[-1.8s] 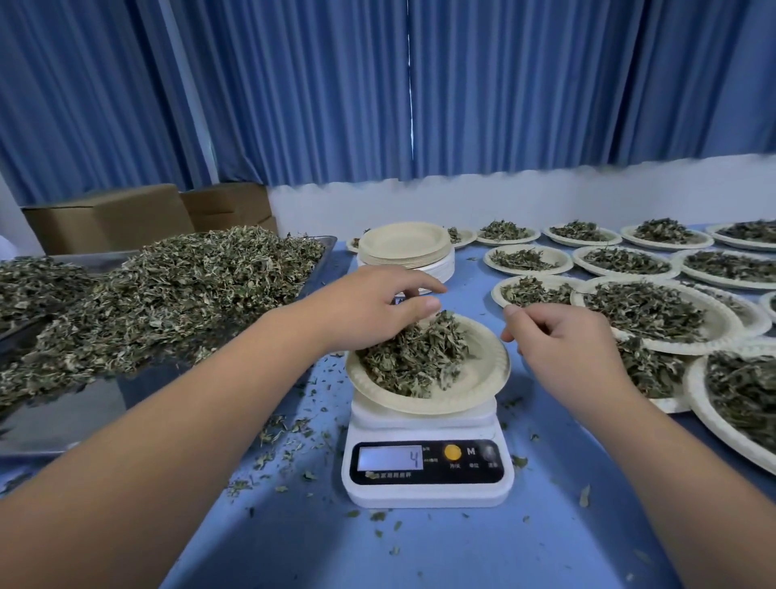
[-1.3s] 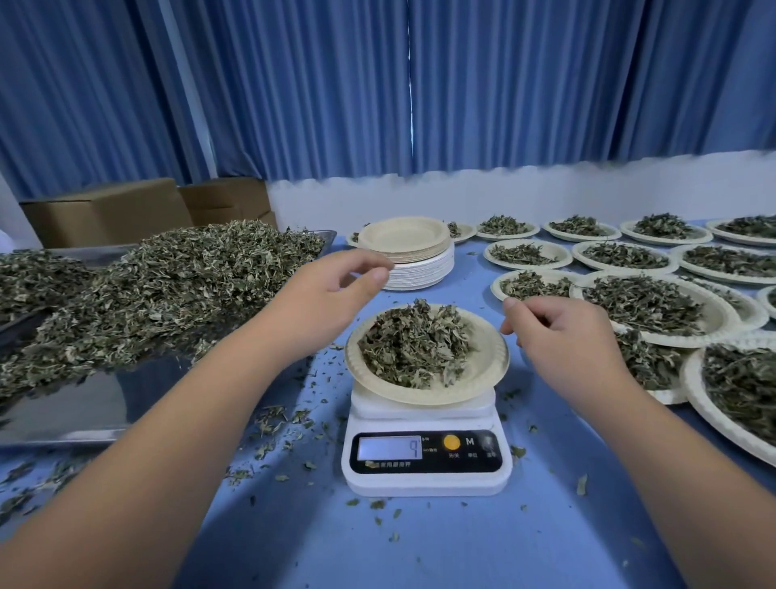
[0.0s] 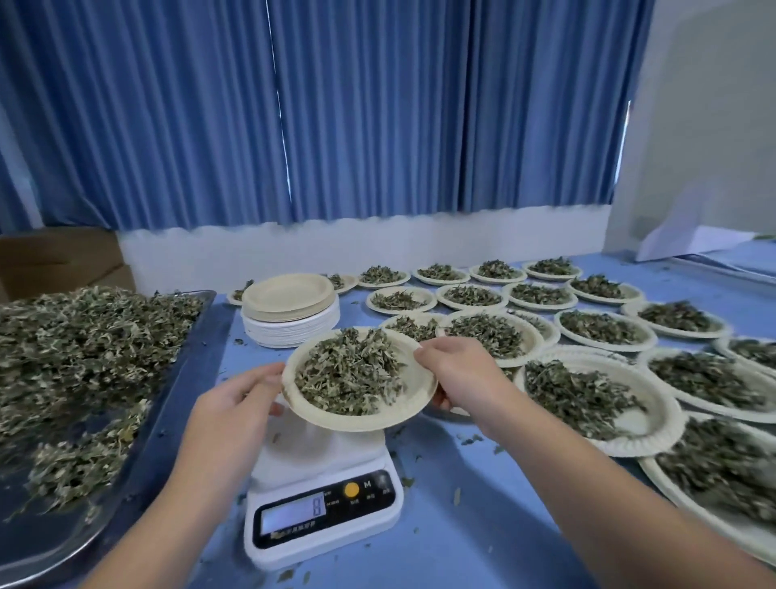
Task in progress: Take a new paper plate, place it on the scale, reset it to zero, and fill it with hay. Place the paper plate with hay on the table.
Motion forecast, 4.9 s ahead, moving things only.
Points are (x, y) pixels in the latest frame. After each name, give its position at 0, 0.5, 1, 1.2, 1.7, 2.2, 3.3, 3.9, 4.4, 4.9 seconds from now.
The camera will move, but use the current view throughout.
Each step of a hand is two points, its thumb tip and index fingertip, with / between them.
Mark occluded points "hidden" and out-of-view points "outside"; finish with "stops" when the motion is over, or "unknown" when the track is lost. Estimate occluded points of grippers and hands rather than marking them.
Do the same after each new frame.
paper plate with hay: (359, 378) (540, 293) (621, 317) (605, 321) (603, 327) (613, 330) hidden hidden hidden hidden
paper plate: (289, 293) (289, 293) (289, 293) (289, 293) (289, 293) (289, 293) (289, 293) (284, 289) (270, 278) (299, 362)
left hand: (272, 372)/(292, 363) (442, 330)/(462, 310) (465, 361)/(492, 363) (465, 362)/(490, 364) (467, 363)/(491, 364) (468, 352)/(494, 354) (184, 387)/(171, 386) (191, 395)/(171, 392) (186, 394)/(166, 393) (187, 394)/(174, 391)
right hand: (416, 350)/(407, 354) (606, 298)/(601, 301) (684, 327)/(682, 336) (667, 332)/(664, 340) (660, 337)/(660, 352) (637, 311)/(635, 329) (298, 289)/(302, 292) (292, 300)/(290, 306) (276, 299)/(270, 301) (339, 395)/(314, 395)

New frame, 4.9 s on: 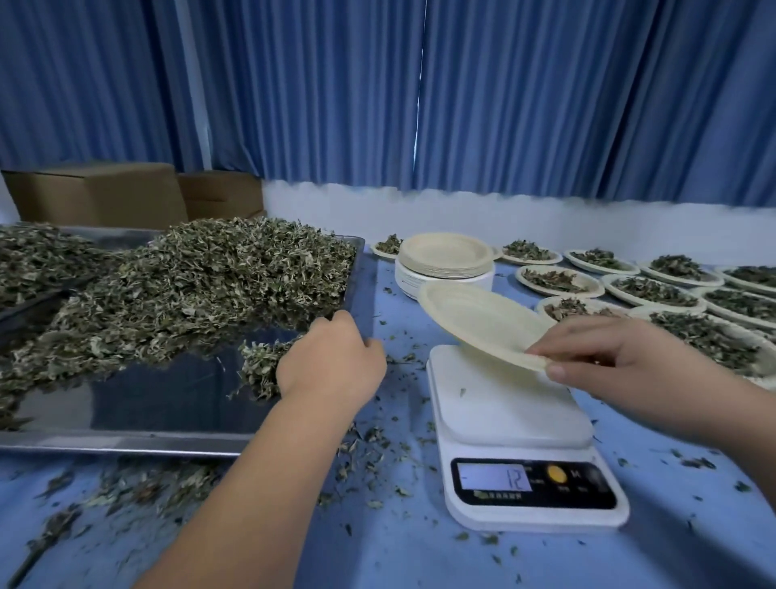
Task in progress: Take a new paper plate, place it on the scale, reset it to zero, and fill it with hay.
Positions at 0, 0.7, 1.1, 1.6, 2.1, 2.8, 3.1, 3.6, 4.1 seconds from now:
paper plate: (487, 323) (509, 379) stops
handful of hay: (264, 367) (264, 367) (264, 367) (264, 367) (264, 367) (285, 387) (294, 397) (279, 379) (412, 310)
left hand: (367, 330)/(349, 324) (341, 298)/(332, 325) (327, 305)/(301, 332) (357, 305)/(334, 299) (349, 325)/(328, 346) (339, 378)/(303, 412) (343, 379)/(302, 425) (330, 366)/(300, 405) (466, 282)/(449, 320)
right hand: (541, 369)/(519, 362) (582, 358)/(571, 361) (586, 345)/(575, 359) (596, 330)/(590, 344) (605, 328)/(598, 341) (605, 331)/(597, 344) (605, 331)/(597, 345) (602, 331)/(593, 344) (603, 327)/(600, 341)

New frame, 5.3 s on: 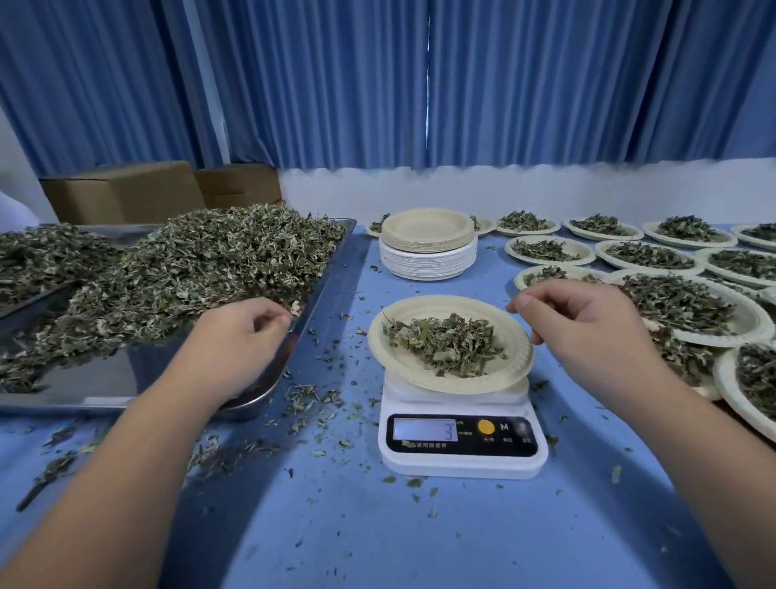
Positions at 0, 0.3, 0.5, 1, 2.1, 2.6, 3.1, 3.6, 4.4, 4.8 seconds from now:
handful of hay: hidden hidden hidden hidden (191, 360) (226, 374) (246, 387) (240, 377) (437, 264) (449, 329)
left hand: (284, 313)/(294, 324) (287, 322)/(300, 337) (253, 304)/(271, 312) (105, 318)/(60, 313) (181, 337)/(180, 353) (214, 358)/(235, 366) (253, 377)/(244, 399) (265, 368)/(237, 395) (470, 234)/(450, 269) (458, 260)/(467, 267)
right hand: (518, 299)/(509, 317) (414, 295)/(408, 315) (256, 309)/(249, 327) (226, 352)/(209, 360) (229, 356)/(213, 365) (262, 314)/(243, 319) (472, 281)/(448, 280) (500, 290)/(476, 290) (523, 286)/(503, 285) (525, 285)/(506, 284)

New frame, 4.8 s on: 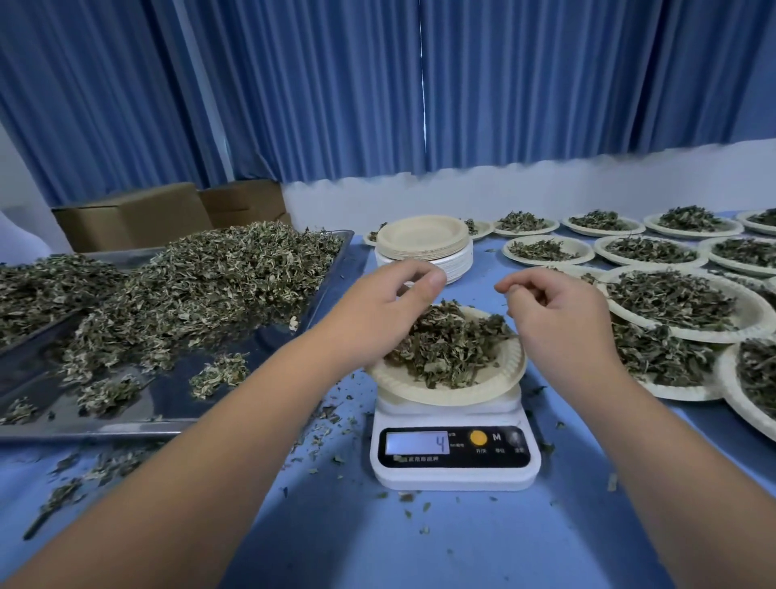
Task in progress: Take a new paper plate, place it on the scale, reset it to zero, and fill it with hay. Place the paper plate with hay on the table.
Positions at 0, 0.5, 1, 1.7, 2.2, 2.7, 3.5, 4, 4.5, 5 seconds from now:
paper plate: (446, 356) (446, 356) (446, 356) (446, 356) (446, 354) (492, 352) outside outside outside outside
handful of hay: (446, 335) (446, 335) (446, 335) (446, 335) (446, 335) (489, 336) outside outside outside outside
left hand: (443, 271)/(453, 276) (268, 336)/(260, 346) (289, 369)/(266, 407) (374, 338)/(365, 307) (363, 327)/(368, 313) (374, 327)/(403, 307) outside outside outside outside
right hand: (514, 291)/(493, 292) (513, 291)/(488, 292) (521, 289)/(494, 290) (516, 290)/(532, 333) (489, 324)/(506, 343) (584, 342)/(568, 346) outside outside outside outside

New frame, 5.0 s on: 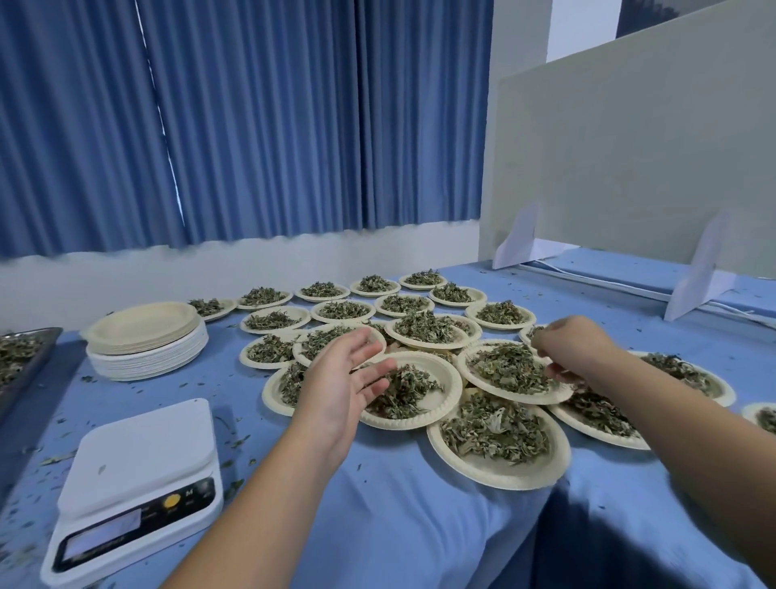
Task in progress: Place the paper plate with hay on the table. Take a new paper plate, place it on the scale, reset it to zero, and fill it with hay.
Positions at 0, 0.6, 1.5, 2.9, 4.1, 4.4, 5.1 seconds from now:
paper plate: (142, 325) (142, 325) (142, 325) (113, 357) (206, 423) stops
left hand: (365, 333)/(373, 328) (63, 397)/(75, 382) outside outside outside outside outside
right hand: (544, 345)/(542, 355) (273, 357)/(270, 370) (119, 339)/(131, 323) (102, 374)/(94, 377) (179, 388)/(165, 402) (195, 379)/(177, 400) outside

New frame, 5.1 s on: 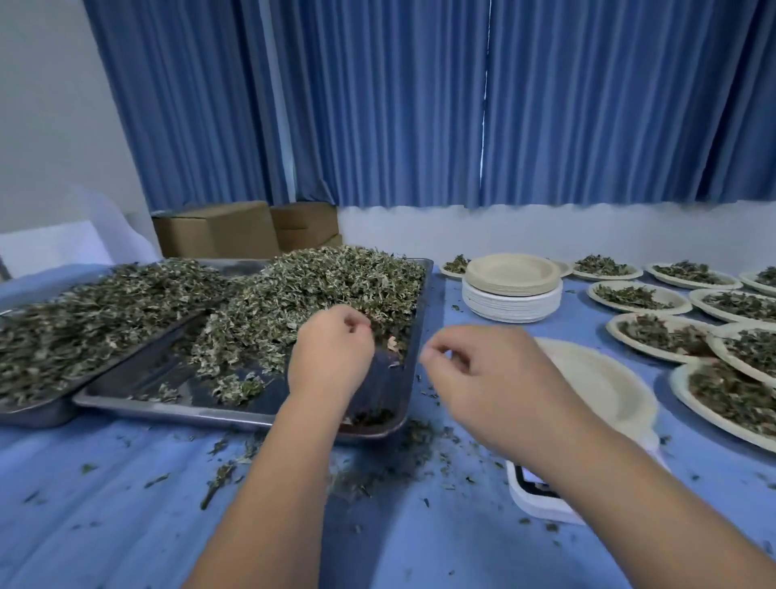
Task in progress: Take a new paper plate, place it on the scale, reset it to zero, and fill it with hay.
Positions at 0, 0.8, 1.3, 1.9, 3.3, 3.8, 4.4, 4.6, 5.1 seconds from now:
handful of hay: hidden (224, 371) (245, 383) (284, 393) (365, 404) (365, 394) (360, 354) (409, 320) (574, 379)
left hand: (349, 323)/(370, 322) (240, 337)/(229, 331) (283, 346)/(268, 360) (297, 343)/(267, 364) (375, 400)/(339, 430) (379, 387)/(379, 403) (390, 324)/(379, 342) (446, 272)/(429, 303) (602, 320)/(579, 341)
right hand: (422, 347)/(428, 379) (330, 395)/(315, 404) (335, 398)/(327, 417) (339, 399)/(323, 406) (542, 339)/(514, 342) (648, 338)/(614, 339) (684, 330)/(649, 326) stops

